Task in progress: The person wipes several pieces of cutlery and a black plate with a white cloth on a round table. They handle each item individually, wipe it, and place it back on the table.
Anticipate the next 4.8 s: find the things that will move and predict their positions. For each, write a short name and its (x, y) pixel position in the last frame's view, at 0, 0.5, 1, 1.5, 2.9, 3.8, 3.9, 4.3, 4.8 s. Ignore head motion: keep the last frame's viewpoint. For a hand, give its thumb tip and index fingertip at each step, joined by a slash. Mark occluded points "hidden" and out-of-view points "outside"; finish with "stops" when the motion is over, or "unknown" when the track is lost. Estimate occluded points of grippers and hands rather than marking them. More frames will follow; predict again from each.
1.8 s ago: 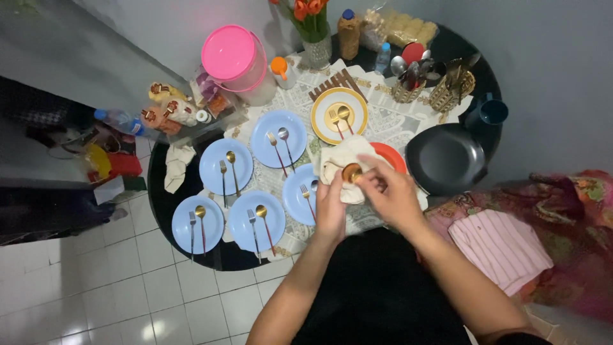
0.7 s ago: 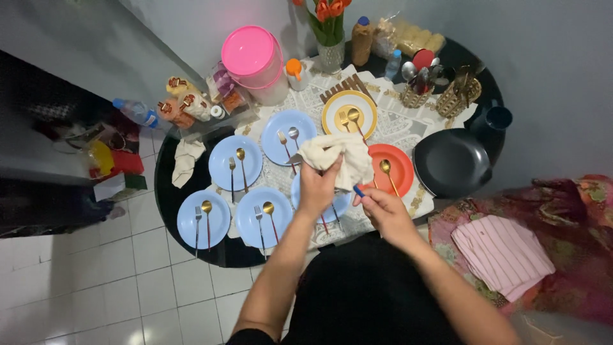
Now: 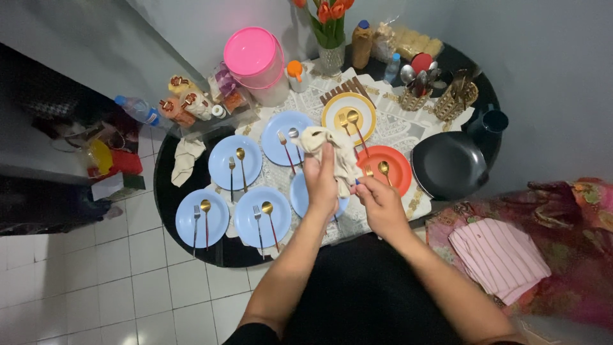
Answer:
white cloth: (335, 155) (315, 146) (336, 155) (365, 158) (327, 111) (335, 117) (330, 124) (313, 132) (309, 141)
gold spoon with blue handle: (356, 181) (343, 179) (329, 161) (374, 119) (343, 134) (340, 130) (338, 128) (332, 149) (326, 155)
left hand: (333, 147)/(325, 136) (323, 147)/(307, 137) (329, 145)/(332, 143) (368, 153)/(365, 150) (327, 110)/(313, 103) (311, 111)/(332, 106) (318, 110)/(323, 107) (292, 105)/(303, 111) (284, 110)/(295, 118)
right hand: (359, 184)/(351, 191) (348, 190)/(342, 190) (360, 160)/(357, 157) (384, 88)/(372, 96) (342, 141)/(337, 144) (346, 134)/(336, 131) (345, 136)/(338, 139) (335, 153)/(329, 149) (339, 161)/(333, 158)

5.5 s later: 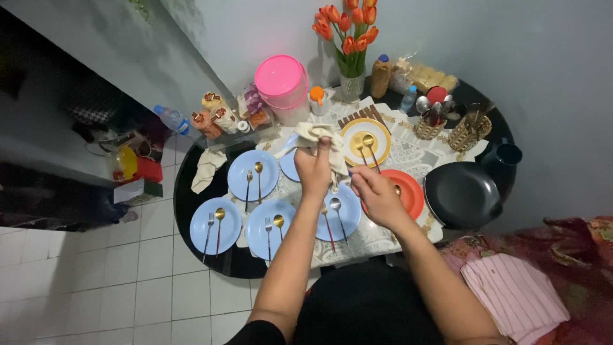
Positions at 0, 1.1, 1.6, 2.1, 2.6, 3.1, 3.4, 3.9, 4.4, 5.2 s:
white cloth: (322, 146) (322, 147) (350, 161) (379, 195) (388, 185) (385, 186) (381, 179) (353, 183) (346, 211) (344, 213)
gold spoon with blue handle: (347, 168) (344, 169) (346, 168) (395, 172) (403, 170) (440, 200) (404, 200) (439, 211) (466, 217) (479, 205)
left hand: (328, 140)/(319, 134) (324, 142)/(316, 137) (348, 146)/(351, 155) (389, 191)/(379, 199) (402, 181)/(395, 183) (370, 165)/(384, 168) (382, 167)/(384, 162) (336, 155)/(355, 156) (336, 194)/(343, 191) (331, 203)/(336, 198)
right hand: (354, 175)/(346, 180) (348, 176)/(345, 187) (369, 170)/(366, 164) (401, 159)/(404, 159) (404, 160)/(400, 161) (434, 177)/(428, 177) (402, 189)/(397, 198) (436, 211)/(432, 209) (468, 214)/(467, 214) (492, 180)/(493, 177)

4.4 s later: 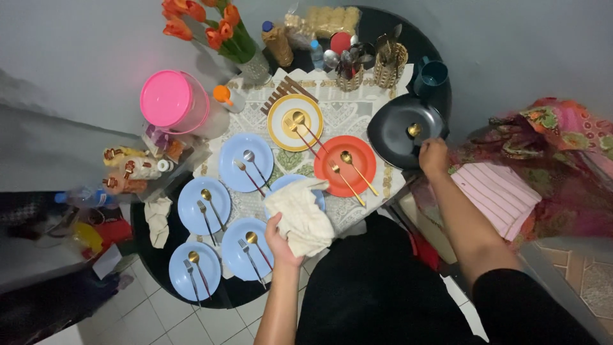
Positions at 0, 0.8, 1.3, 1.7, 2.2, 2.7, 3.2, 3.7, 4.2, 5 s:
white cloth: (301, 218) (300, 221) (297, 215) (295, 219) (324, 185) (294, 169) (282, 161) (272, 159) (241, 176) (245, 196)
silver fork with black handle: hidden hidden hidden (398, 37) (329, 167) (305, 163) (304, 167) (306, 185) (321, 183) (316, 205)
left hand: (281, 211)/(291, 198) (281, 221)/(287, 208) (270, 223)/(283, 211) (277, 233)/(282, 215) (335, 196)/(324, 164) (281, 161)/(276, 147) (267, 150)/(251, 138) (280, 172)/(276, 158) (220, 181)/(235, 162) (250, 191)/(225, 180)
right hand: (425, 143)/(425, 143) (433, 107)/(432, 103) (387, 38)/(383, 32) (414, 20)/(409, 19) (311, 170)/(309, 166) (317, 167)/(319, 155) (319, 175)/(313, 165) (319, 188)/(315, 182) (338, 192)/(332, 189) (330, 215)/(324, 210)

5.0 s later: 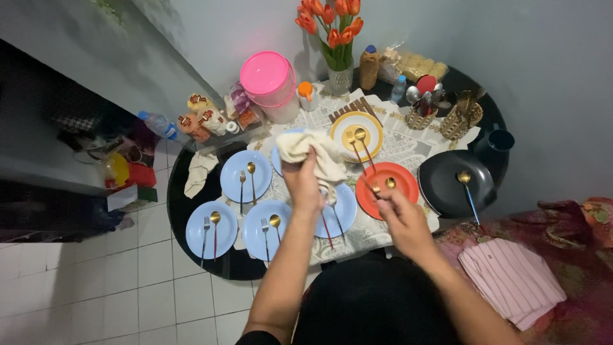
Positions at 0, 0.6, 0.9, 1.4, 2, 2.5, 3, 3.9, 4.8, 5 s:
white cloth: (316, 158) (317, 163) (360, 174) (338, 176) (328, 173) (329, 177) (356, 185) (364, 194) (335, 170) (333, 166)
silver fork with black handle: (372, 191) (372, 195) (372, 192) (373, 186) (373, 203) (356, 205) (363, 205) (367, 160) (352, 182) (378, 182)
left hand: (325, 154)/(304, 140) (319, 150)/(308, 144) (353, 162)/(348, 158) (316, 155)/(336, 159) (302, 149)/(327, 145) (325, 165)/(322, 158) (346, 173)/(351, 172) (368, 183)/(373, 183) (339, 161)/(337, 155) (315, 153)/(326, 148)
right hand: (381, 203)/(375, 198) (379, 207)/(376, 201) (376, 199)/(372, 194) (384, 198)/(376, 206) (384, 208)/(377, 221) (364, 211)/(363, 227) (360, 206)/(362, 218) (370, 154)/(371, 160) (359, 187)/(357, 188) (381, 181)/(375, 176)

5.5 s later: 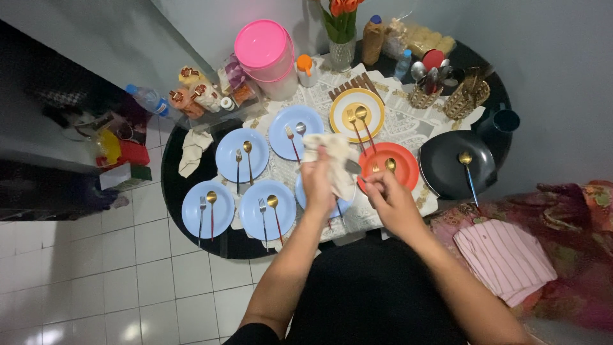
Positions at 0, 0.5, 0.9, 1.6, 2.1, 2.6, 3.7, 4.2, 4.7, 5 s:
white cloth: (329, 161) (360, 174) (345, 173) (319, 165) (325, 191) (333, 233) outside outside outside outside
silver fork with black handle: (365, 182) (371, 177) (365, 185) (369, 190) (339, 210) (354, 245) outside outside outside outside
left hand: (325, 145)/(331, 140) (361, 162)/(364, 154) (333, 143)/(340, 142) (298, 145)/(313, 143) (334, 185)/(333, 172) (343, 221)/(345, 216) outside outside outside outside
right hand: (369, 184)/(367, 179) (371, 181)/(370, 181) (365, 190)/(364, 189) (372, 194)/(367, 203) (346, 218)/(342, 223) (361, 256)/(357, 252) outside outside outside outside

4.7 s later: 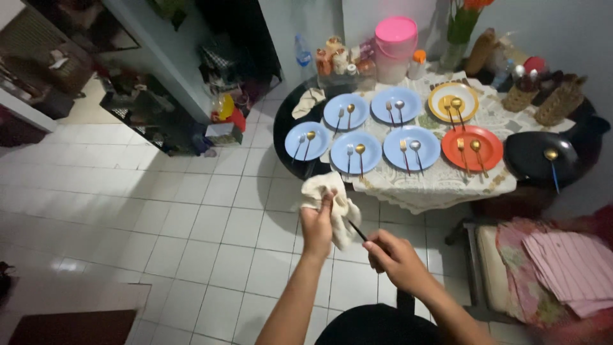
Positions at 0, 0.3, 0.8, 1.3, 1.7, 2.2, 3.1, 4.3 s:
white cloth: (333, 203) (316, 199) (353, 212) (368, 213) (377, 209) (381, 207) (436, 191) (468, 193)
silver fork with black handle: (356, 229) (346, 226) (348, 208) (367, 215) (366, 215) (358, 202) (403, 223) (376, 196)
left hand: (331, 191)/(336, 190) (316, 190)/(320, 193) (354, 190)/(358, 190) (362, 188)/(370, 193) (368, 201)/(380, 197) (368, 194)/(366, 196) (396, 232)/(397, 239) (373, 224)/(386, 230)
right hand: (366, 244)/(370, 252) (358, 244)/(364, 251) (360, 236)/(357, 237) (382, 227)/(384, 199) (389, 210)/(378, 200) (378, 227)/(381, 233) (425, 184)/(433, 188) (461, 189)/(451, 211)

